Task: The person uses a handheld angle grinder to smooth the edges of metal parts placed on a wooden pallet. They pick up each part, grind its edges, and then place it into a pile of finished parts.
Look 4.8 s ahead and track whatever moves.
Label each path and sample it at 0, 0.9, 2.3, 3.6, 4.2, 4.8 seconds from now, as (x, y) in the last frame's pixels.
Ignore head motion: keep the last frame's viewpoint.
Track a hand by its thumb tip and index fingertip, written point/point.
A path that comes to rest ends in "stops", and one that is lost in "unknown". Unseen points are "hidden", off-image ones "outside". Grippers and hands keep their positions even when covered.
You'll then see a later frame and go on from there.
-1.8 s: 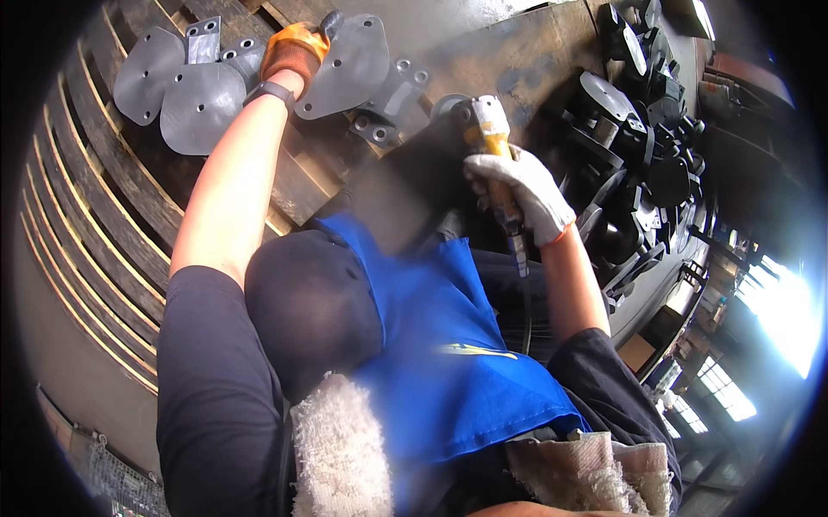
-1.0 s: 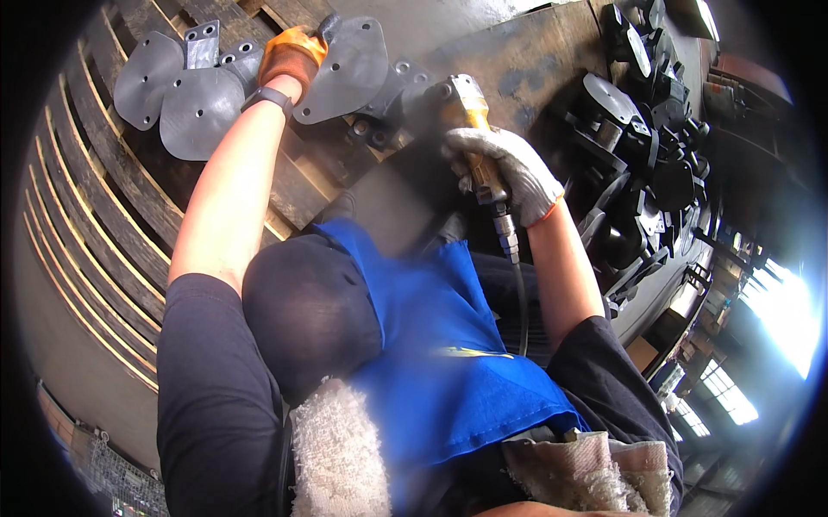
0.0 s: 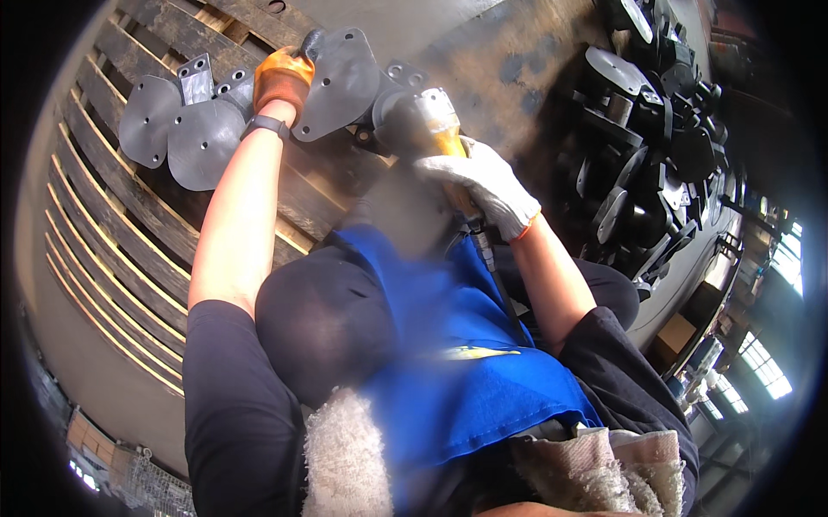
yellow pneumatic angle grinder: (445, 140) (435, 171) (446, 145) (445, 165) (438, 165) (593, 189)
gray metal bracket with oval plate: (344, 88) (342, 91) (326, 94) stops
left hand: (306, 45)/(294, 53) (294, 57)/(291, 55) (282, 62)/(281, 65) (288, 60)/(285, 62) stops
right hand: (423, 167)/(431, 167) (421, 208)/(428, 189) (428, 174)/(426, 169) (436, 200)/(445, 183) (426, 198)/(433, 181) (586, 202)/(565, 179)

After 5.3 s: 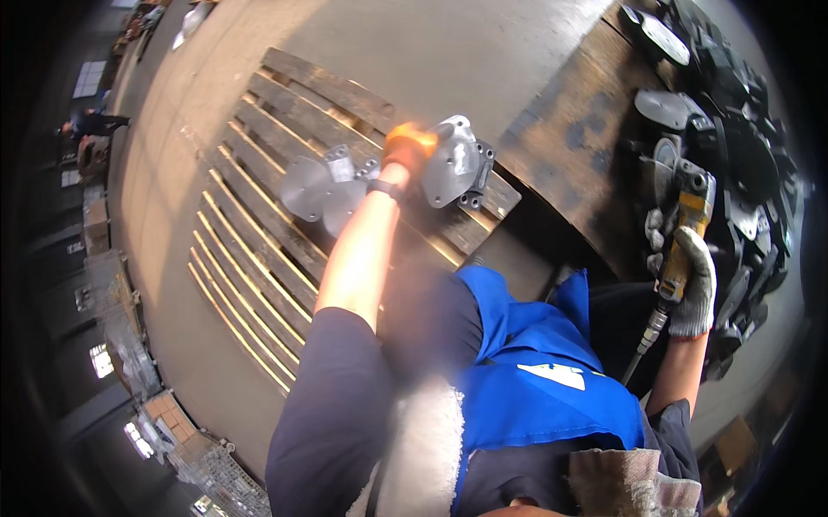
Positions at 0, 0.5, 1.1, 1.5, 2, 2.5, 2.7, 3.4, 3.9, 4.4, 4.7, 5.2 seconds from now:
yellow pneumatic angle grinder: (688, 222) (708, 247) (694, 276) (708, 307) (748, 368) (738, 373) (737, 368) (737, 369) (735, 364) (744, 360) (744, 359) (745, 339)
gray metal bracket with oval plate: (455, 164) (318, 130) (311, 144) stops
gray metal bracket with oval plate: hidden hidden hidden hidden (649, 146) (649, 146) (649, 146) (649, 146) (655, 145) (646, 146) (612, 146) (505, 154)
left hand: (437, 132)/(421, 136) (298, 131)/(284, 137) (385, 302)/(378, 291) (371, 259)/(374, 253) (589, 152)/(590, 136) (648, 193)/(629, 185) (644, 185)/(627, 183) (652, 206)/(634, 189) (656, 162)/(648, 132) (638, 158)/(640, 136) (614, 150)/(609, 129) (511, 147)/(477, 125)
right hand: (685, 230)/(672, 219) (704, 258)/(691, 246) (694, 279)/(678, 267) (713, 305)/(696, 283) (753, 371)/(754, 361) (740, 373)/(740, 359) (741, 369)/(741, 355) (740, 369)/(740, 354) (735, 366)/(733, 352) (745, 361)/(742, 347) (746, 362)/(744, 340) (748, 342)/(745, 324)

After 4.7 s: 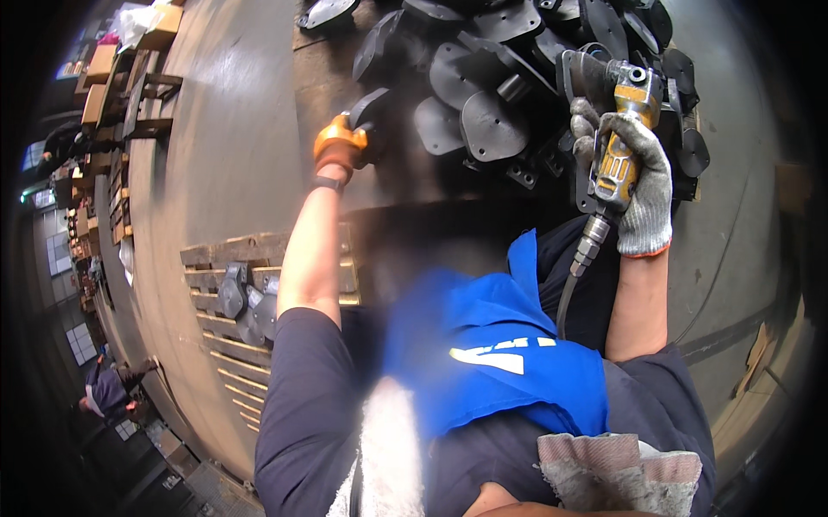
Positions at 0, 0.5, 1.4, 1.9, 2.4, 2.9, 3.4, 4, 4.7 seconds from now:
yellow pneumatic angle grinder: (626, 127) (572, 112) (363, 234) (365, 229) (351, 234) (340, 241) (343, 224) (339, 240) (345, 233)
gray metal bracket with oval plate: (371, 119) (319, 202) (323, 244) (330, 242) (327, 255) stops
left hand: (362, 126)/(348, 117) (304, 201)/(286, 204) (294, 255)/(302, 264) (299, 257)/(308, 267) (291, 262)/(307, 276) (292, 262)/(304, 278) (292, 265)/(305, 278) (289, 260)/(304, 274) (287, 259)/(302, 273)
right hand: (630, 127)/(600, 111) (578, 111)/(551, 101) (361, 253)/(363, 253) (366, 249)/(375, 249) (355, 257)/(366, 251) (338, 259)/(351, 257) (347, 247)/(356, 238) (343, 263)/(361, 253) (349, 256)/(362, 249)

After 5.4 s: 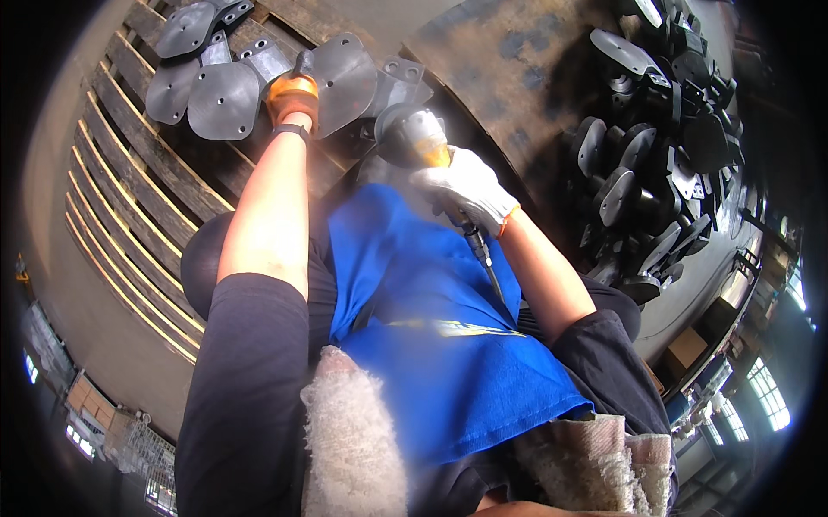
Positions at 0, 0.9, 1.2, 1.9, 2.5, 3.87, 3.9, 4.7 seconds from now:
yellow pneumatic angle grinder: (430, 149) (435, 151) (436, 149) (429, 139) (429, 127) (451, 137) (456, 136) (444, 124)
gray metal bracket with oval plate: (347, 85) (347, 87) (348, 86) (345, 86) (341, 88) (332, 92) (336, 91) (338, 89)
right hand: (418, 183)/(424, 181) (421, 183)/(435, 187) (423, 177)/(432, 175) (413, 165)/(418, 169) (408, 158)/(413, 164) (432, 160)/(441, 168) (437, 157)/(447, 165) (434, 149)/(440, 156)

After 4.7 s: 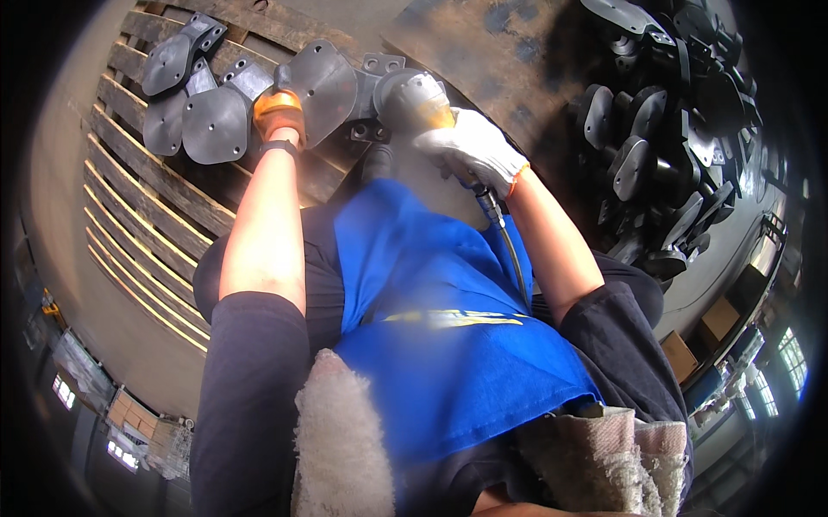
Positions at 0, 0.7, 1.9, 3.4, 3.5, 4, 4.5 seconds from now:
yellow pneumatic angle grinder: (432, 114) (431, 120) (424, 129) (421, 144) (417, 146) (438, 151) (430, 127)
left hand: (286, 66)/(276, 93) (283, 68)/(275, 94) (272, 86)/(258, 80) (280, 89)/(263, 96) (275, 82)/(261, 103) (278, 74)/(267, 101) (273, 72)/(262, 93)
right hand: (423, 142)/(434, 146) (419, 149)/(430, 146) (419, 163)/(429, 156) (416, 178)/(427, 167) (415, 178)/(426, 168) (433, 180)/(443, 172) (420, 157)/(431, 159)

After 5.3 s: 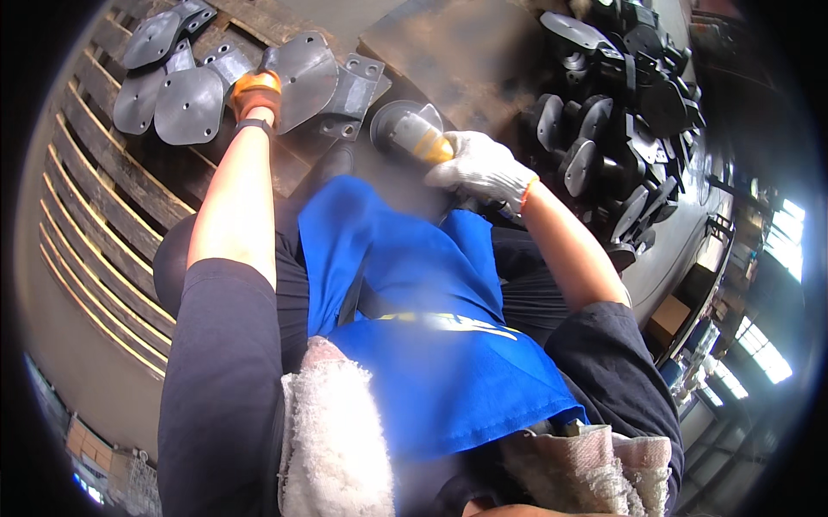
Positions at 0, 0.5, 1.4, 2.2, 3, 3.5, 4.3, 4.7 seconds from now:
yellow pneumatic angle grinder: (428, 145) (409, 124) (412, 130) (377, 150) (610, 173) (609, 170) (630, 180) (600, 179)
gray metal bracket with oval plate: (313, 81) (305, 87) (301, 89) (282, 91) (288, 88) (310, 77) (184, 37) (229, 88)
left hand: (271, 63)/(259, 83) (266, 54)/(246, 84) (263, 56)/(245, 88) (262, 66)/(233, 93) (256, 102)/(241, 95) (270, 59)/(257, 73) (142, 53)/(133, 62) (482, 205)/(484, 181)
right hand: (432, 180)/(440, 159) (398, 150)/(404, 151) (396, 158)/(403, 161) (375, 178)/(384, 172) (603, 187)/(579, 171) (601, 181)/(582, 160) (621, 188)/(602, 166) (592, 180)/(572, 171)

